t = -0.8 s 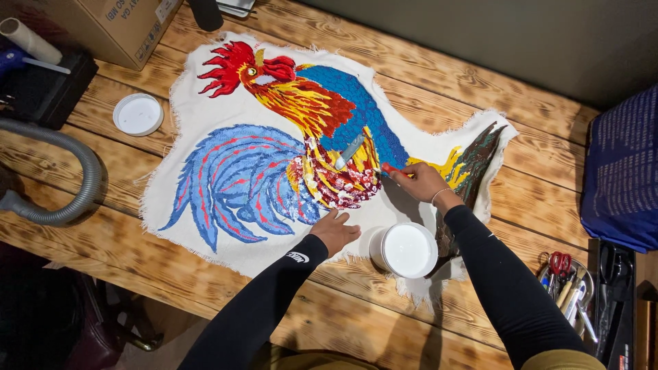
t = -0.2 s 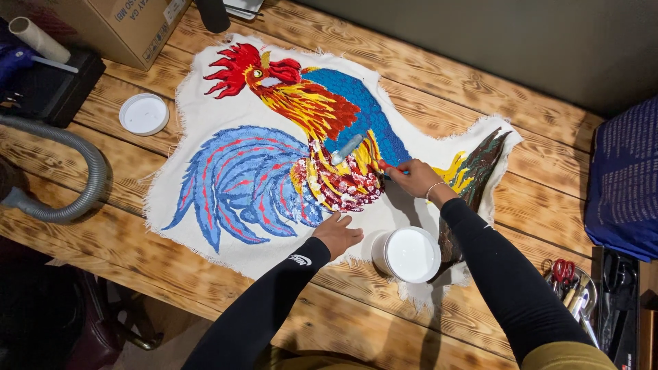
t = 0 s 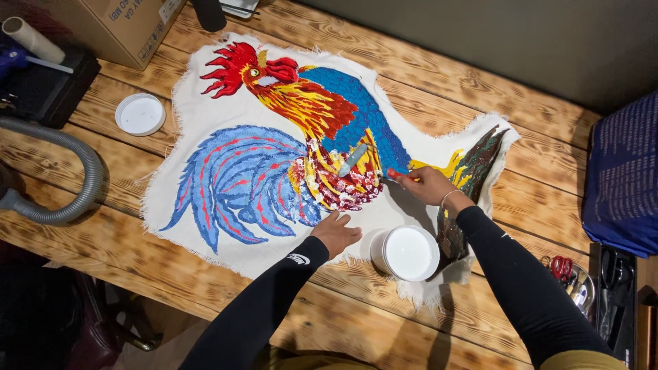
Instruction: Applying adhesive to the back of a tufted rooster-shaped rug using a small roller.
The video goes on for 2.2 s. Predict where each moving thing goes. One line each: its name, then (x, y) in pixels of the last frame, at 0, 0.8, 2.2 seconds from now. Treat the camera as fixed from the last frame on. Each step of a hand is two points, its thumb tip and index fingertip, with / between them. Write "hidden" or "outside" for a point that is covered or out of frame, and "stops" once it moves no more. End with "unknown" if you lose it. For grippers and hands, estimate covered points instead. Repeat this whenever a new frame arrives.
small paint roller with red handle: (372, 170) (395, 160) (417, 188)
right hand: (399, 180)/(405, 187) (417, 173)/(424, 178) (444, 208)/(451, 202)

